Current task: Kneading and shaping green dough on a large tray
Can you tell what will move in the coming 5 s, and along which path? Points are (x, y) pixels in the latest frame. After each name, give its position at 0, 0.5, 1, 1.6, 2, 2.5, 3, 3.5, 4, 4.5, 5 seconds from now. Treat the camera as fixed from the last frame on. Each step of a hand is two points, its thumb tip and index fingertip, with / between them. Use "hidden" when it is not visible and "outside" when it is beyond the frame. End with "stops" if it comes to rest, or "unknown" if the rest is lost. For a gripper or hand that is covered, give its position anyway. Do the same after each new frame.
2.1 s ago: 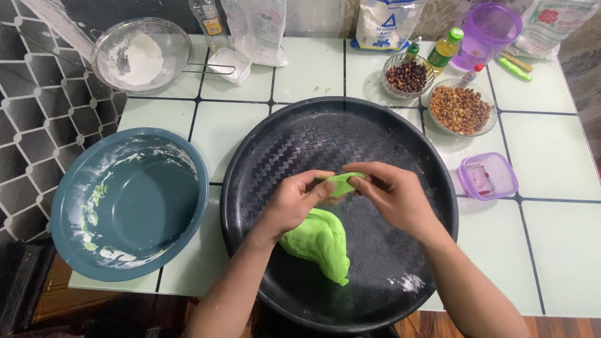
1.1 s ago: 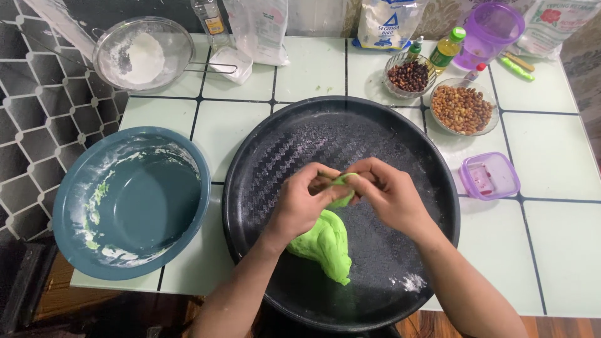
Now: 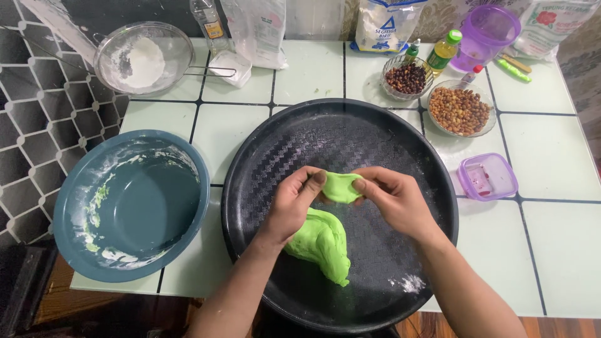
small piece of green dough: (341, 187) (344, 176) (309, 190) (308, 180) (312, 180) (327, 203) (353, 232) (344, 232) (344, 228) (338, 210) (335, 213)
left hand: (321, 174)/(330, 177) (314, 166)/(336, 166) (270, 156)/(314, 133) (266, 158)/(309, 130) (271, 158)/(315, 132) (287, 172)/(335, 148) (351, 231)/(355, 212) (329, 234)/(331, 219) (334, 240)/(333, 221) (339, 228)/(330, 202) (338, 220)/(331, 212)
right hand: (357, 185)/(347, 176) (362, 174)/(353, 166) (298, 262)/(299, 206) (311, 246)/(302, 197) (312, 246)/(306, 197) (342, 231)/(332, 205) (363, 232)/(365, 202) (361, 235)/(355, 214) (358, 219)/(355, 201) (352, 212)/(346, 195) (338, 223)/(334, 195)

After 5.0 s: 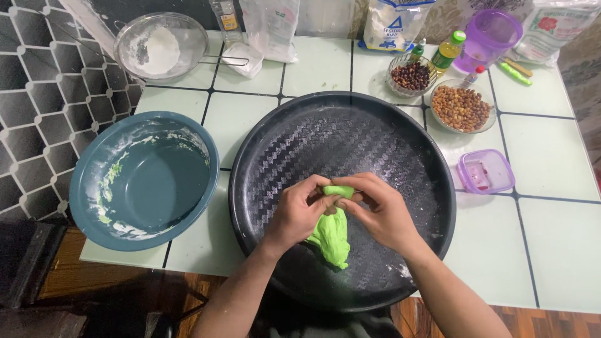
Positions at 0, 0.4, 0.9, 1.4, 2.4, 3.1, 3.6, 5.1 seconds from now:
small piece of green dough: (338, 192) (341, 185) (311, 184) hidden hidden hidden hidden hidden
left hand: (341, 198)/(335, 191) (340, 194)/(337, 185) (284, 146)/(329, 130) (277, 151)/(329, 124) (308, 154)/(350, 141) (308, 148)/(350, 133) (306, 144)/(349, 130) (323, 173)/(370, 156)
right hand: (341, 202)/(338, 174) (350, 190)/(343, 172) (315, 234)/(308, 199) (290, 237)/(282, 186) (306, 201)/(304, 160) (336, 186)/(332, 145) (308, 217)/(309, 178) (337, 234)/(344, 188)

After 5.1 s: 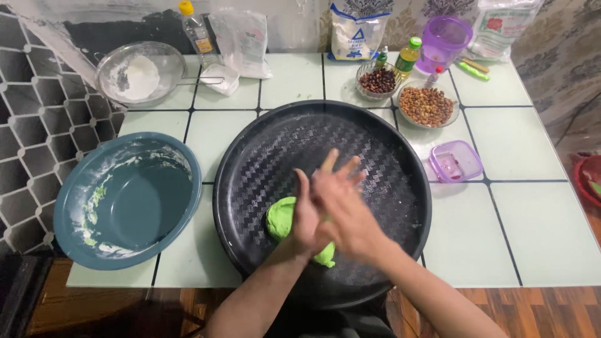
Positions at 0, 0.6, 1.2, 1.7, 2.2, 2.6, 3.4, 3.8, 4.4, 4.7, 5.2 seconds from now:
left hand: (298, 170)/(342, 151) (311, 171)/(355, 159) (311, 174)/(356, 158) (302, 162)/(347, 148) (297, 160)/(335, 144) (316, 156)/(350, 148) (335, 177)/(330, 157) (337, 188)/(328, 149) (330, 174)/(326, 163) (325, 172)/(325, 170) (325, 170)/(326, 170)
right hand: (314, 225)/(316, 181) (312, 254)/(304, 220) (349, 203)/(360, 176) (314, 225)/(307, 195) (311, 200)/(305, 170) (329, 169)/(326, 136) (347, 171)/(338, 162) (339, 177)/(342, 155) (338, 180)/(332, 170) (334, 182)/(332, 163) (332, 184)/(331, 162)

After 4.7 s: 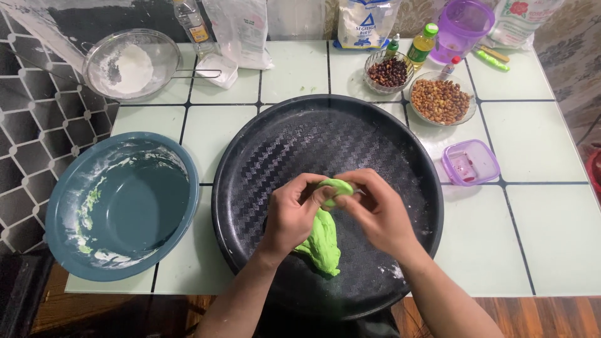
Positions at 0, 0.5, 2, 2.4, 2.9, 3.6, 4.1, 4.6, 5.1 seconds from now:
small piece of green dough: (336, 190) (337, 188) (333, 190) (338, 189) (306, 192) (302, 204) (309, 206) (310, 208) hidden
left hand: (331, 187)/(331, 183) (331, 184)/(332, 182) (337, 198)/(332, 180) (336, 197)/(334, 177) (279, 161)/(322, 148) (274, 159)/(323, 139) (272, 159)/(323, 138) (276, 163)/(325, 142) (283, 165)/(333, 143)
right hand: (341, 195)/(338, 175) (339, 197)/(337, 173) (343, 194)/(339, 186) (348, 186)/(341, 182) (316, 230)/(314, 197) (307, 248)/(305, 198) (315, 250)/(329, 192) (319, 244)/(318, 190) (266, 253)/(264, 181)

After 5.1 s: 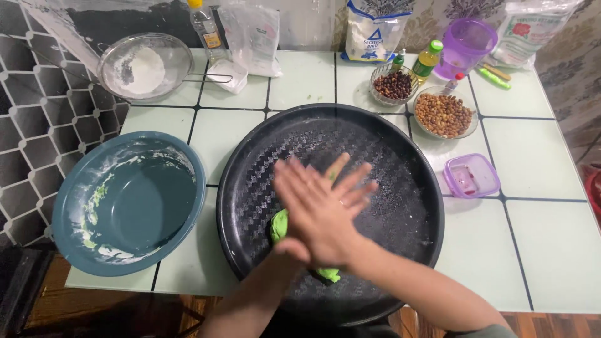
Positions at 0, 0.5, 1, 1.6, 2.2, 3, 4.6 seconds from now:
left hand: (291, 169)/(340, 150) (282, 154)/(331, 136) (294, 153)/(338, 135) (304, 155)/(357, 138) (292, 151)/(338, 131) (272, 152)/(322, 128) (286, 148)/(332, 131)
right hand: (272, 253)/(273, 183) (292, 205)/(298, 152) (290, 213)/(287, 172) (299, 211)/(297, 168) (306, 195)/(309, 154) (291, 222)/(290, 188) (291, 215)/(283, 180)

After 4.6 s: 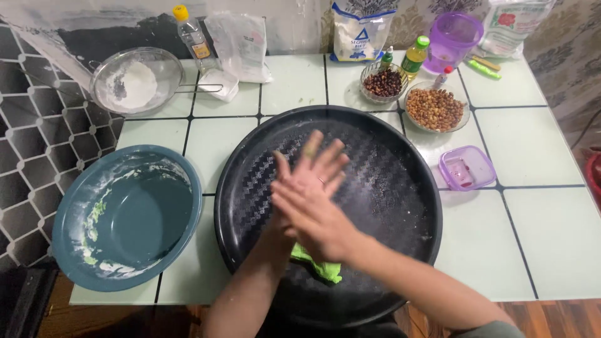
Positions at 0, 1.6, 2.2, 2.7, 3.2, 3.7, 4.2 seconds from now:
small piece of green dough: hidden hidden (323, 210) (317, 204) (317, 209) (315, 200) (315, 207)
left hand: (275, 154)/(321, 133) (280, 155)/(324, 134) (276, 161)/(321, 135) (277, 163)/(321, 144) (277, 165)/(322, 142) (276, 163)/(317, 143) (276, 166)/(314, 145)
right hand: (282, 221)/(272, 187) (289, 226)/(281, 189) (337, 209)/(331, 157) (345, 189)/(332, 164) (321, 213)/(317, 190) (320, 221)/(310, 198) (329, 219)/(315, 203)

